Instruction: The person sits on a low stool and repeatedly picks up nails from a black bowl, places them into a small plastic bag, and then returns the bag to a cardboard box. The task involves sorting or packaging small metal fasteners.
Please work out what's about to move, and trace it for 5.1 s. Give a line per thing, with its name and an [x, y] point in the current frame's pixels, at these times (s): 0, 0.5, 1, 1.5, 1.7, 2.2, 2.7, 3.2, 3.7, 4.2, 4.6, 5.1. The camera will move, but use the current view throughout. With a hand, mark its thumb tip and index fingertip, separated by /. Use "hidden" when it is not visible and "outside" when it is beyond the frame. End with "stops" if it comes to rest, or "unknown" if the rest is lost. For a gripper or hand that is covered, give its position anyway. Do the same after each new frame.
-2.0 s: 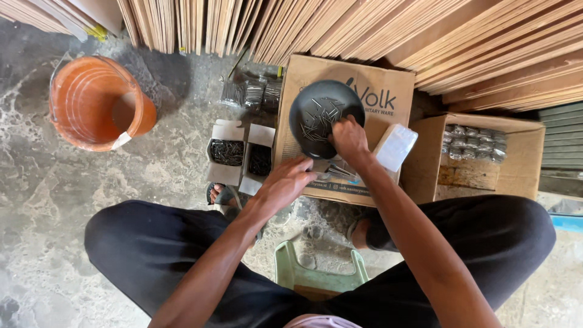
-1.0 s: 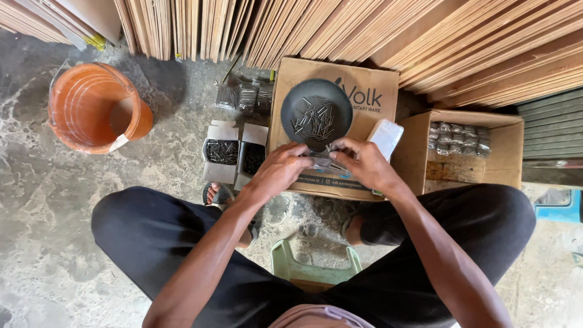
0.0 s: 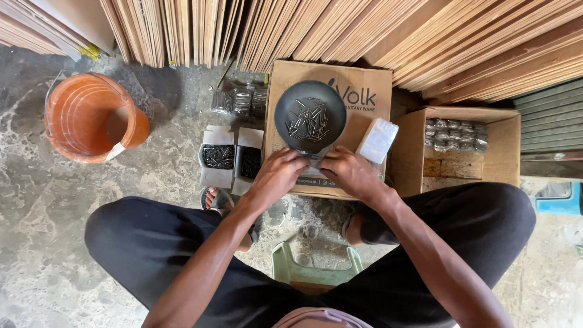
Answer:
small clear plastic bag of nails: [313, 165] [312, 170] [311, 168] [310, 165] [314, 166] [316, 165] [317, 167] [317, 165] [316, 166] [302, 168] stops
left hand: [303, 168]/[308, 170] [292, 178]/[302, 179] [295, 174]/[302, 178] [292, 171]/[302, 175] [298, 170]/[306, 174] [298, 168]/[307, 173] [302, 167]/[310, 172] [302, 165]/[311, 169] [301, 167]/[309, 171] [298, 177]/[295, 179] [299, 171]/[297, 164] [299, 170]/[295, 167]
right hand: [319, 173]/[318, 172] [318, 137]/[326, 135] [312, 136]/[322, 133] [318, 129]/[320, 124] [332, 145]/[326, 141] [328, 172]/[323, 170] [327, 166]/[322, 164] [323, 163]/[316, 158] [323, 173]/[316, 167] [307, 175]/[308, 176] stops

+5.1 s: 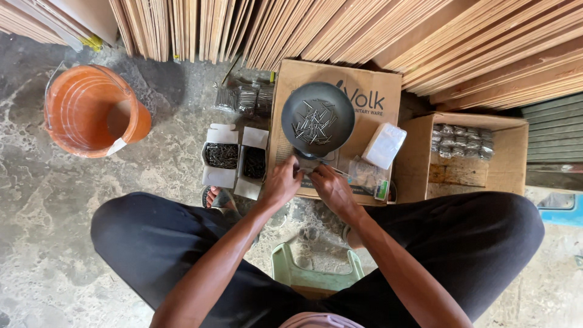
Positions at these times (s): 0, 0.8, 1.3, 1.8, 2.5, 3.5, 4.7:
left hand: [304, 173]/[299, 170] [301, 176]/[297, 176] [299, 174]/[298, 174] [299, 175]/[297, 175] [304, 179]/[305, 178] [300, 177]/[300, 178] [303, 184]/[303, 186]
right hand: [311, 178]/[311, 181] [311, 181]/[310, 183] [313, 138]/[315, 137] [311, 142]/[317, 135] [308, 177]/[305, 172] [312, 143]/[318, 137] [310, 181]/[306, 176]

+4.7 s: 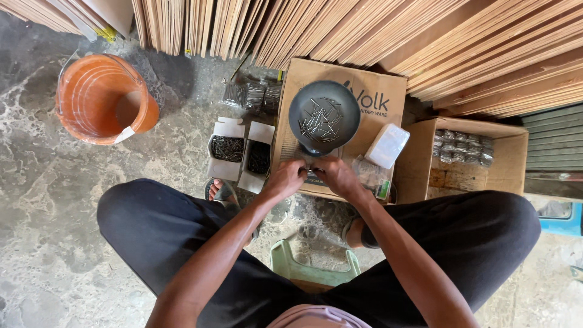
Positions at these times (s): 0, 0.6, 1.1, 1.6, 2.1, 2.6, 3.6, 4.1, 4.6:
right hand: [315, 175]/[311, 170] [313, 172]/[311, 169] [309, 143]/[312, 138] [318, 136]/[321, 135] [316, 143]/[324, 140] [323, 139]/[328, 130] [319, 175]/[316, 169] [320, 176]/[317, 178] [325, 139]/[322, 132]

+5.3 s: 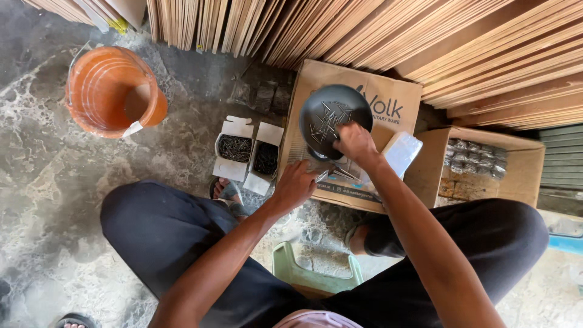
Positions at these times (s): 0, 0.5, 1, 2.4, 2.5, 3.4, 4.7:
right hand: [336, 147]/[340, 139] [330, 173]/[326, 168] [322, 177]/[318, 175] [335, 150]/[341, 140] [335, 148]/[341, 139] [328, 174]/[325, 166] [325, 188]/[328, 189]

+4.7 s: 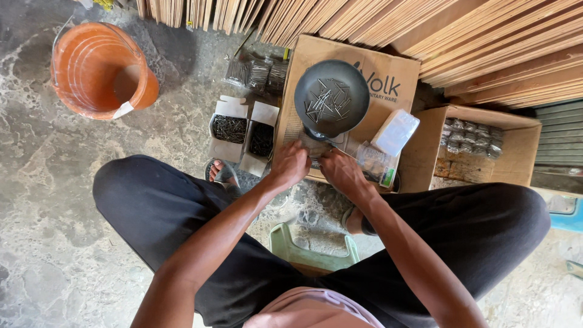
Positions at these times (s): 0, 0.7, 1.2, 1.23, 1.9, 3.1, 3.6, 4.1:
right hand: [321, 167]/[324, 168] [319, 120]/[326, 119] [323, 122]/[329, 118] [324, 121]/[329, 117] [323, 151]/[320, 147] [323, 172]/[325, 161] [317, 177]/[315, 159] [317, 177]/[320, 158]

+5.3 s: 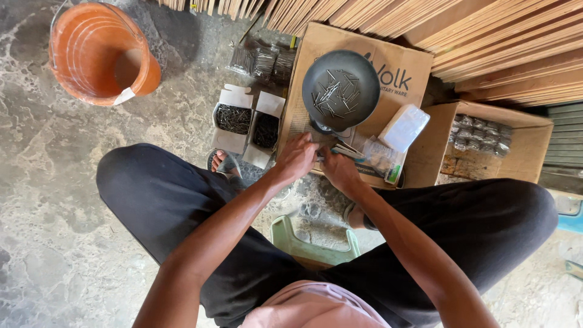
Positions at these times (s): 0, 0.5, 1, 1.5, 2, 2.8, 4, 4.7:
left hand: [312, 158]/[314, 152] [313, 155]/[316, 152] [312, 153]/[314, 151] [310, 155]/[312, 151] [309, 157]/[311, 151] [309, 161]/[309, 154] [310, 158]/[310, 151] [312, 160]/[325, 147]
right hand: [322, 165]/[324, 153] [322, 165]/[323, 154] [333, 161]/[325, 149] [327, 167]/[329, 165] [324, 168]/[326, 165] [316, 155]/[319, 160] [317, 154]/[321, 156] [332, 160]/[333, 162]

